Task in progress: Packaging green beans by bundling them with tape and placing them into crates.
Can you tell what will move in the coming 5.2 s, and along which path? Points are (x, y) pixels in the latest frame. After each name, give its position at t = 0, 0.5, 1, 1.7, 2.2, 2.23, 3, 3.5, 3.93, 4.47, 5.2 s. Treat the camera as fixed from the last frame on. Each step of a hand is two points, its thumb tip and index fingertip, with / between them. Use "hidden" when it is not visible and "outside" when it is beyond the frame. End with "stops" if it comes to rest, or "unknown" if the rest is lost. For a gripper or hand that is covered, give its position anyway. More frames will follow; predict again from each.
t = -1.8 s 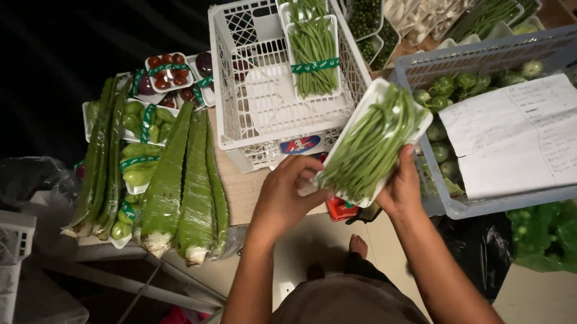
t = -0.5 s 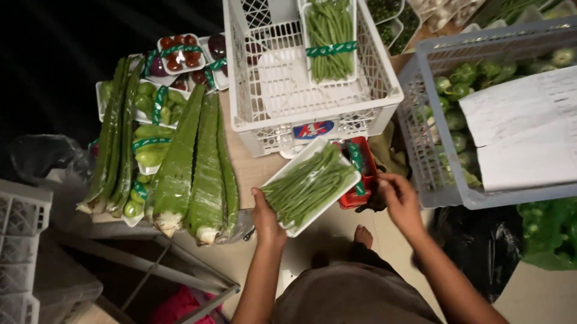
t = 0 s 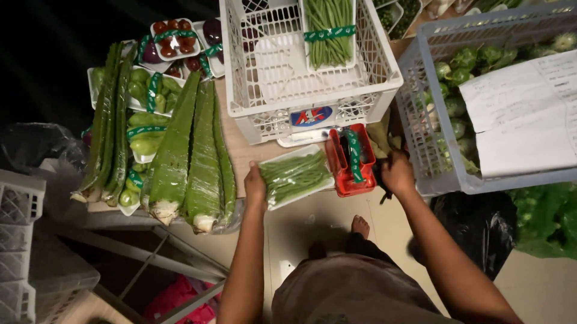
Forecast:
strip of green printed tape: hidden hidden hidden (375, 225) (377, 231) (376, 231) (379, 231) (386, 244) (313, 185) (306, 183) (307, 184)
left hand: (255, 160)/(262, 167) (266, 166)/(259, 161) (353, 187)/(346, 176) (356, 185)/(362, 193) (365, 180)/(368, 185) (365, 180)/(368, 185) (361, 183)/(368, 186) (359, 191)/(355, 202) (296, 151)/(295, 147) (290, 151)/(288, 149) (284, 154)/(281, 153)
right hand: (383, 160)/(389, 152) (366, 170)/(364, 175) (353, 168)/(352, 170) (398, 280)/(395, 291) (397, 282)/(403, 296) (397, 282)/(404, 296) (398, 277)/(406, 294) (404, 271)/(415, 288) (335, 225)/(335, 230) (323, 216)/(324, 222) (323, 213)/(325, 219)

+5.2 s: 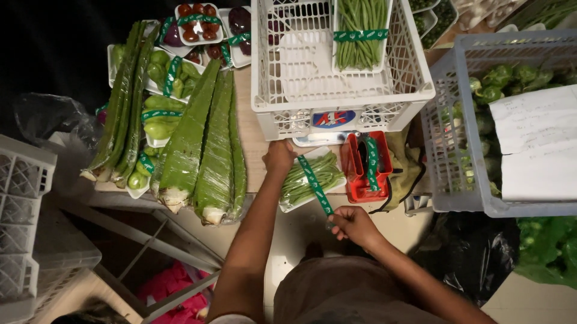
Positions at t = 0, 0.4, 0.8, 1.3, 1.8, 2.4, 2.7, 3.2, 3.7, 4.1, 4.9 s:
wrapped tray of green beans: (311, 179) (311, 182) (313, 185) (322, 188) (355, 195) (372, 1) (356, 47) (341, 65) (370, 30) stops
wrapped tray of green beans: hidden hidden hidden hidden (550, 6) (550, 6) (550, 6) (550, 6) (550, 6) (526, 12) outside
strip of green printed tape: (316, 185) (317, 191) (318, 200) (316, 196) (333, 210) (364, 20) (353, 51) (337, 72) (363, 54) stops
left hand: (295, 153)/(292, 152) (309, 149)/(303, 157) (314, 150)/(308, 164) (321, 144)/(323, 161) (366, 141)/(361, 161) outside/(319, 17) (318, 15)/(326, 46) (304, 24)/(302, 43) outside (562, 31)/(551, 22) (564, 29)/(553, 30)
right hand: (330, 217)/(331, 224) (332, 221)/(332, 227) (338, 227)/(338, 232) (342, 207)/(342, 209) (361, 194)/(362, 180) (428, 176)/(416, 190) (542, 186)/(517, 200) outside outside outside outside

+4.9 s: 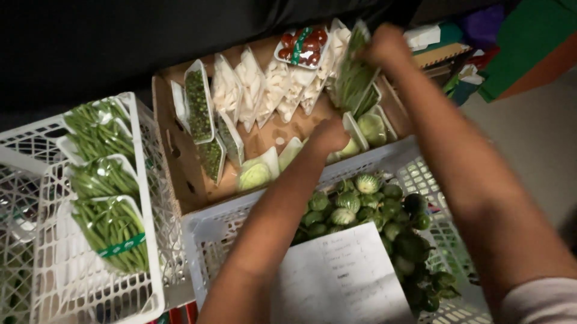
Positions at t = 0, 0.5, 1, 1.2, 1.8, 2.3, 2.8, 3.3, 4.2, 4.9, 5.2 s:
wrapped tray of green beans: (353, 70) (282, 97) (76, 294) outside outside (138, 314) outside outside outside outside outside
olive and grey cloth: (226, 323) (226, 323) (226, 323) outside outside outside outside outside outside outside outside
left hand: (350, 131)/(342, 134) (264, 101)/(288, 77) outside/(69, 304) outside outside outside/(149, 316) outside outside/(79, 311) outside/(54, 308) outside outside
right hand: (354, 58)/(377, 51) (349, 81)/(350, 71) outside outside/(240, 321) outside outside outside/(51, 286) outside outside outside (226, 317)/(230, 300)

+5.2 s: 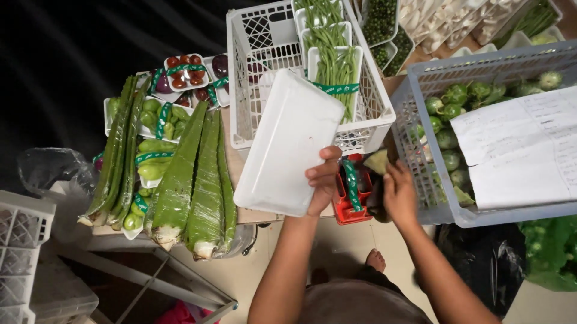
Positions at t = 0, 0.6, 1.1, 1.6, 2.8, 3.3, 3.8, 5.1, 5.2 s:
wrapped tray of green beans: (288, 144) (308, 201) (291, 214) (295, 203) stops
strip of green printed tape: hidden hidden hidden hidden (375, 256) (377, 268) (383, 263) (304, 210) (306, 209)
left hand: (297, 141)/(321, 137) (278, 202)/(290, 196) (296, 204)/(294, 184) (294, 183)/(294, 174) (355, 217)/(365, 218) (364, 215)/(368, 218) (362, 217)/(367, 225) (292, 174)/(292, 174) (292, 173)/(291, 174)
right hand: (388, 175)/(388, 167) (374, 207)/(379, 193) (371, 208)/(372, 205) (382, 201)/(378, 198) (397, 316)/outside outside (405, 318)/outside (318, 248)/(320, 258) (319, 245)/(321, 255)

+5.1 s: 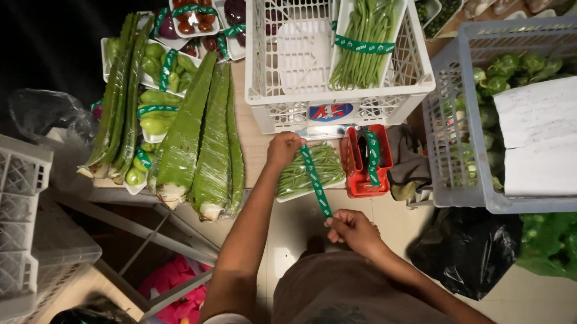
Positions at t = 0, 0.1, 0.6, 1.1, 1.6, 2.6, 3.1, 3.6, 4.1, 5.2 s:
wrapped tray of green beans: (309, 171) (309, 171) (309, 171) (309, 171) (312, 178) (358, 188) (364, 22) (367, 58) (358, 59) (358, 59)
strip of green printed tape: (315, 180) (316, 179) (318, 181) (318, 183) (322, 197) (336, 204) (371, 30) (366, 69) (356, 80) (356, 80)
left hand: (303, 141)/(303, 141) (303, 140)/(303, 140) (302, 145)/(301, 144) (300, 142)/(298, 148) (333, 169)/(314, 157) (364, 161)/(373, 138) (367, 3)/(314, 2) (374, 46)/(328, 36) outside (571, 21)/(548, 24)
right hand: (328, 220)/(328, 230) (329, 217)/(330, 227) (333, 214)/(332, 222) (337, 216)/(333, 223) (339, 226)/(336, 234) (362, 174)/(363, 167) (426, 169)/(419, 173) outside outside outside

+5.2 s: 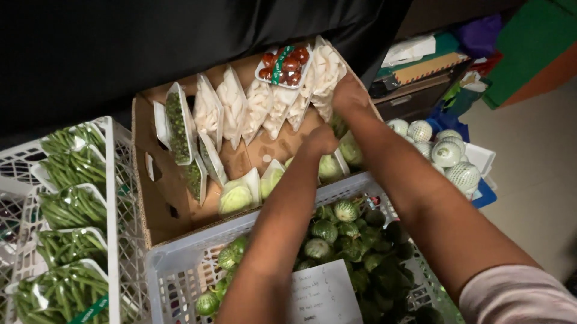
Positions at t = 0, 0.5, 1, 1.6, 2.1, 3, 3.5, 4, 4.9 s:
wrapped tray of green beans: (342, 121) (342, 109) (284, 149) (63, 300) outside outside outside outside outside
left hand: (337, 143)/(328, 142) (337, 146)/(332, 144) (274, 71)/(321, 64) (10, 299)/(53, 246) outside outside outside outside outside
right hand: (341, 82)/(347, 83) (348, 78)/(358, 73) unknown

